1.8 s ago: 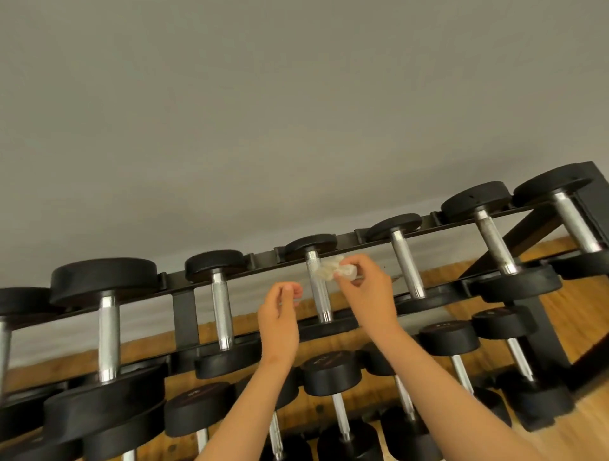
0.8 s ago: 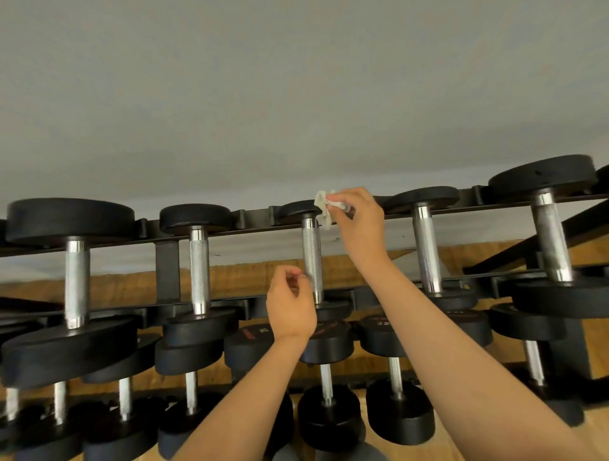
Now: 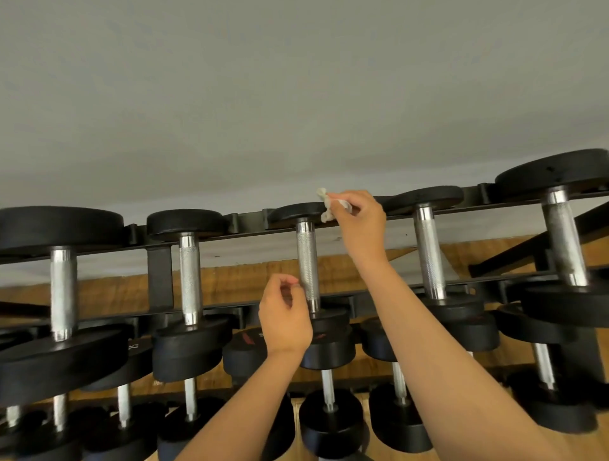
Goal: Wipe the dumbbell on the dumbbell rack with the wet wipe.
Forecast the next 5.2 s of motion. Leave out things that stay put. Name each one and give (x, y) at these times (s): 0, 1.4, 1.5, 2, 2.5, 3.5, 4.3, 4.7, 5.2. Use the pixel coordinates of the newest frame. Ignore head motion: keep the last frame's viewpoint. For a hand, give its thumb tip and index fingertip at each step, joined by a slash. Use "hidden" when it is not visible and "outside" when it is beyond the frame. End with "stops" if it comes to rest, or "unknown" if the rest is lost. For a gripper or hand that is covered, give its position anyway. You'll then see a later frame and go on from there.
crumpled white wet wipe: (331, 204) (335, 216) (334, 217) (333, 215) (312, 207) (316, 238) (319, 229) (314, 230) (322, 232)
right hand: (330, 200)/(326, 193) (338, 211)/(333, 205) (337, 212)/(333, 205) (339, 214)/(336, 206) (312, 205)/(306, 199) (317, 244)/(315, 234) (312, 228)/(313, 223) (304, 227)/(299, 229) (314, 223)/(312, 224)

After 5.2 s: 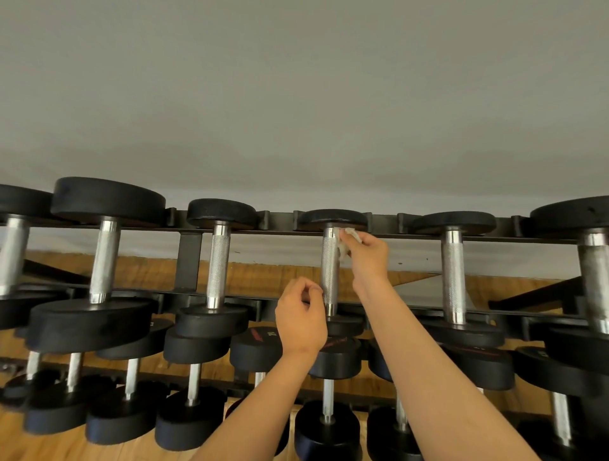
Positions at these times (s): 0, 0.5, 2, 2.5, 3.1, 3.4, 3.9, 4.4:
crumpled white wet wipe: (348, 240) (343, 237) (340, 270) (341, 293) (337, 294) (340, 284) (348, 264) (349, 263)
right hand: (342, 230)/(339, 231) (330, 236)/(333, 234) (323, 275)/(324, 273) (325, 301)/(330, 299) (320, 306)/(330, 304) (323, 288)/(330, 293) (334, 263)/(335, 265) (337, 262)/(337, 260)

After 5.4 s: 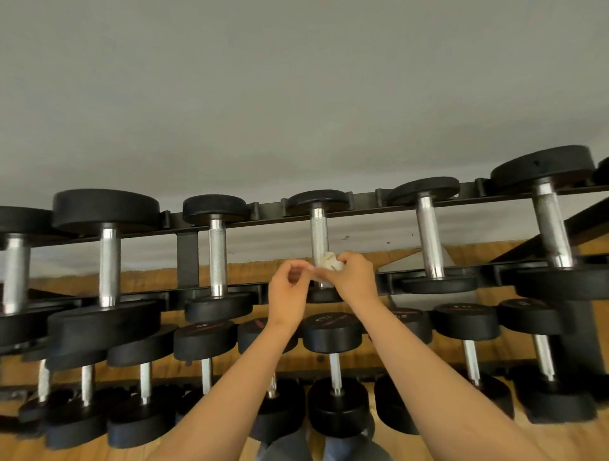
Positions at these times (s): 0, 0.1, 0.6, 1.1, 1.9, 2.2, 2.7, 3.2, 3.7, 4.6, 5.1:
crumpled white wet wipe: (330, 262) (329, 263) (318, 260) (296, 265) (318, 278) (319, 278) (317, 278) (319, 274) (317, 265) (313, 254) (311, 232)
left hand: (309, 269)/(312, 266) (310, 269)/(310, 264) (322, 268)/(319, 257) (293, 266)/(290, 259) (319, 281)/(323, 282) (323, 281)/(320, 281) (321, 274)/(319, 276) (327, 279)/(317, 278) (325, 264)/(319, 264) (323, 253)/(316, 248) (318, 231)/(314, 224)
right hand: (314, 268)/(328, 266) (315, 268)/(330, 268) (316, 273)/(320, 254) (333, 262)/(329, 259) stops

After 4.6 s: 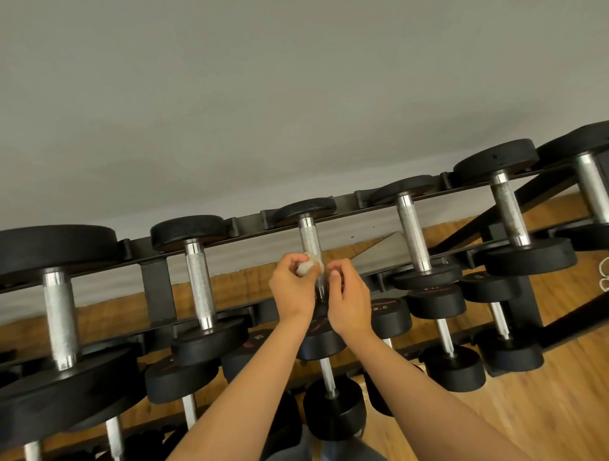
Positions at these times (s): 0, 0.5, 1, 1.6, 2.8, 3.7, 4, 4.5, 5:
crumpled white wet wipe: (307, 266) (301, 243) (303, 229) (291, 230) (293, 236) (308, 278) (301, 281) (299, 284) (342, 291)
left hand: (317, 263)/(311, 259) (309, 241)/(303, 235) (312, 222)/(298, 224) (297, 222)/(298, 224) (304, 230)/(304, 233) (321, 279)/(317, 278) (318, 290)/(312, 286) (317, 291)/(312, 285) (327, 311)/(320, 285)
right hand: (334, 269)/(326, 271) (333, 270)/(325, 271) (334, 270)/(325, 270) (333, 270)/(326, 270) (333, 270)/(325, 271) (332, 271)/(325, 270) (332, 270)/(327, 269) (330, 276)/(331, 266) (348, 287)/(347, 280)

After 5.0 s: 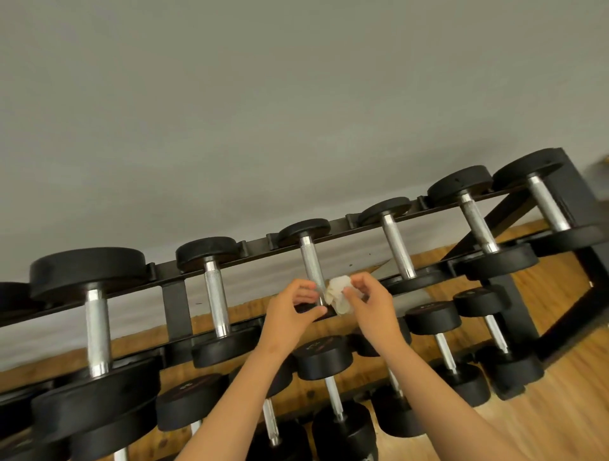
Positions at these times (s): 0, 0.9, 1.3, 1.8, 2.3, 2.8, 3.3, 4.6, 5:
crumpled white wet wipe: (339, 293) (337, 308) (345, 300) (331, 306) (332, 304) (330, 305) (328, 308) (346, 301) (347, 306)
left hand: (327, 309)/(320, 287) (321, 315)/(319, 303) stops
right hand: (344, 289)/(342, 283) (332, 312)/(333, 312) (342, 299)/(337, 296) (336, 301)/(324, 292) (331, 306)/(325, 290) (328, 301)/(332, 294) (327, 313)/(328, 307) (341, 301)/(340, 301) (347, 305)/(348, 306)

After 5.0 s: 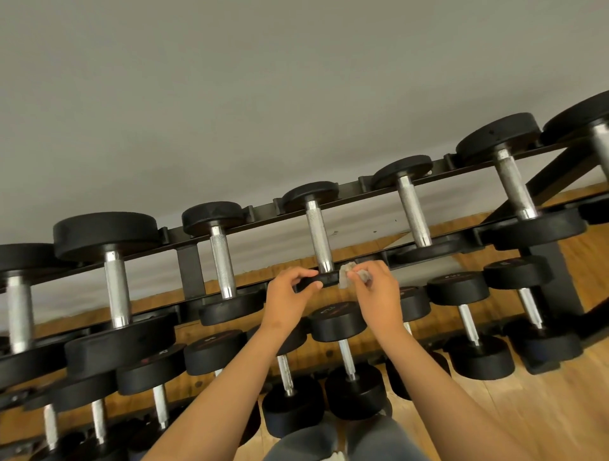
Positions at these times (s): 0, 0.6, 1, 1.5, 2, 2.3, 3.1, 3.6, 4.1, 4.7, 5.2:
crumpled white wet wipe: (351, 274) (359, 268) (359, 268) (357, 269) (353, 271) (352, 270) (332, 279) (314, 275) (322, 275) (318, 277) (304, 280)
left hand: (320, 282)/(320, 271) (322, 282)/(321, 271) (321, 282)/(321, 270) (321, 283)/(320, 271) (312, 285)/(313, 273) (313, 285)/(313, 273) (315, 285)/(313, 271) (316, 287)/(307, 261) (326, 277)/(324, 278) (313, 283)/(316, 275) (309, 286)/(311, 268)
right hand: (351, 273)/(352, 273) (363, 263)/(359, 262) (364, 266)/(360, 267) (363, 269)/(359, 265) (360, 270)/(355, 265) (360, 268)/(355, 264) (329, 277)/(324, 273) (311, 273)/(310, 268) (326, 272)/(319, 273) (327, 277)/(319, 264) (307, 284)/(298, 276)

